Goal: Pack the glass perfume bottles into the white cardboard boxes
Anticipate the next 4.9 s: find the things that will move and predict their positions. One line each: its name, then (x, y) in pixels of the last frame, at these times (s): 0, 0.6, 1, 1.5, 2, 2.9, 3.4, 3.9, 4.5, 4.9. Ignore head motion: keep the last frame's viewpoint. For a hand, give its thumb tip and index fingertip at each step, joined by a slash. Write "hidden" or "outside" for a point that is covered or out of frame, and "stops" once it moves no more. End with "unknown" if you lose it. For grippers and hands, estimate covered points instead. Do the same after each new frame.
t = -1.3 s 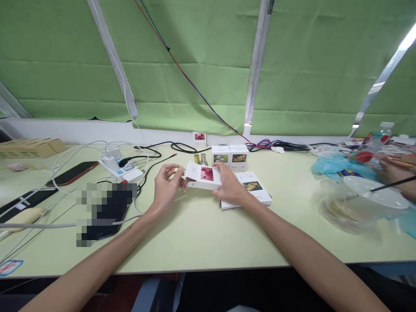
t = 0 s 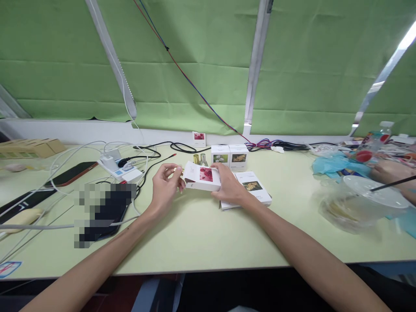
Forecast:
left hand: (185, 167)/(178, 168) (186, 168)/(179, 168) (188, 169)/(179, 168) (188, 169)/(183, 169) (189, 171)/(182, 169) (187, 170)/(185, 173) (188, 172)/(185, 174) (187, 173)/(184, 173) (188, 175)/(187, 174) (186, 178)/(188, 173)

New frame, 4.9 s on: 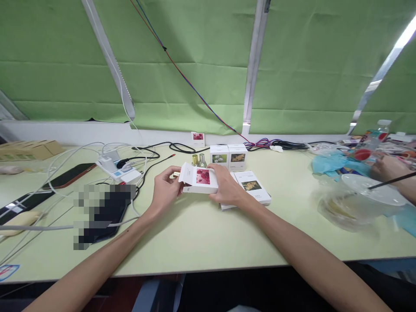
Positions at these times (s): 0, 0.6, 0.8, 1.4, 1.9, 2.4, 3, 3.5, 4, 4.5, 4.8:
left hand: (185, 178)/(186, 173) (185, 178)/(186, 172) (186, 176)/(185, 168) (187, 173)/(175, 171) (188, 174)/(176, 173) (187, 176)/(177, 173) (190, 173)/(176, 175) (189, 174)/(177, 175) (191, 174)/(178, 176) stops

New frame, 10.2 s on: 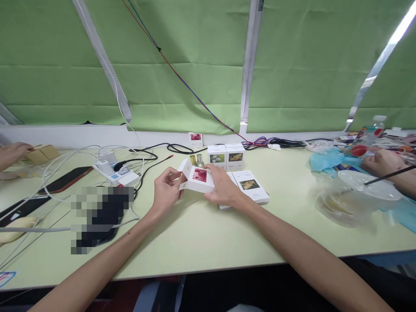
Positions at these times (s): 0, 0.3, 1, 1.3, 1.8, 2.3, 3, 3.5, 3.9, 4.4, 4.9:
left hand: (190, 175)/(179, 179) (191, 174)/(178, 179) (188, 177)/(178, 179) (188, 177)/(178, 180) (193, 176)/(182, 180) (192, 175)/(181, 179) (191, 177)/(178, 181) (192, 177)/(181, 181) (191, 177)/(182, 180) (187, 180)/(184, 181) (193, 181)/(192, 179)

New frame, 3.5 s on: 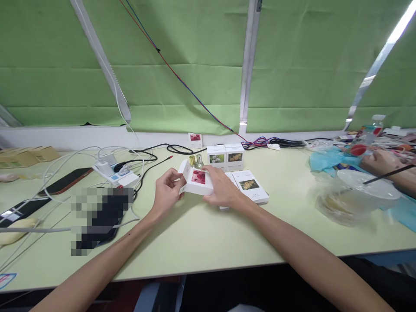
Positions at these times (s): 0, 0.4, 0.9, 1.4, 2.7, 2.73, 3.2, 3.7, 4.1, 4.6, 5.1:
white cardboard box with red flower picture: (197, 180) (197, 180) (197, 181) (198, 179) (197, 181) (197, 181) (197, 185) (198, 185) (199, 182) (201, 182) (203, 187)
glass perfume bottle with gold cap: (181, 179) (181, 180) (180, 182) (183, 182) (189, 179) (189, 179) (192, 183) (195, 181) (197, 180) stops
left hand: (191, 178)/(180, 182) (190, 178)/(181, 181) (186, 181)/(183, 182) (192, 181)/(192, 179) (185, 182)/(190, 174) (185, 182)/(190, 174) (190, 185)/(194, 178) (197, 184)/(200, 178) (198, 185)/(199, 172) (199, 185)/(201, 173) (190, 177)/(199, 175)
right hand: (206, 197)/(200, 171) (206, 197)/(200, 169) (207, 197)/(200, 170) (208, 195)/(203, 169) (192, 203)/(194, 166) (191, 204)/(194, 166) (190, 210)/(190, 168) (189, 211)/(190, 172) (188, 208)/(192, 168) (187, 201)/(195, 162) (190, 190)/(201, 155)

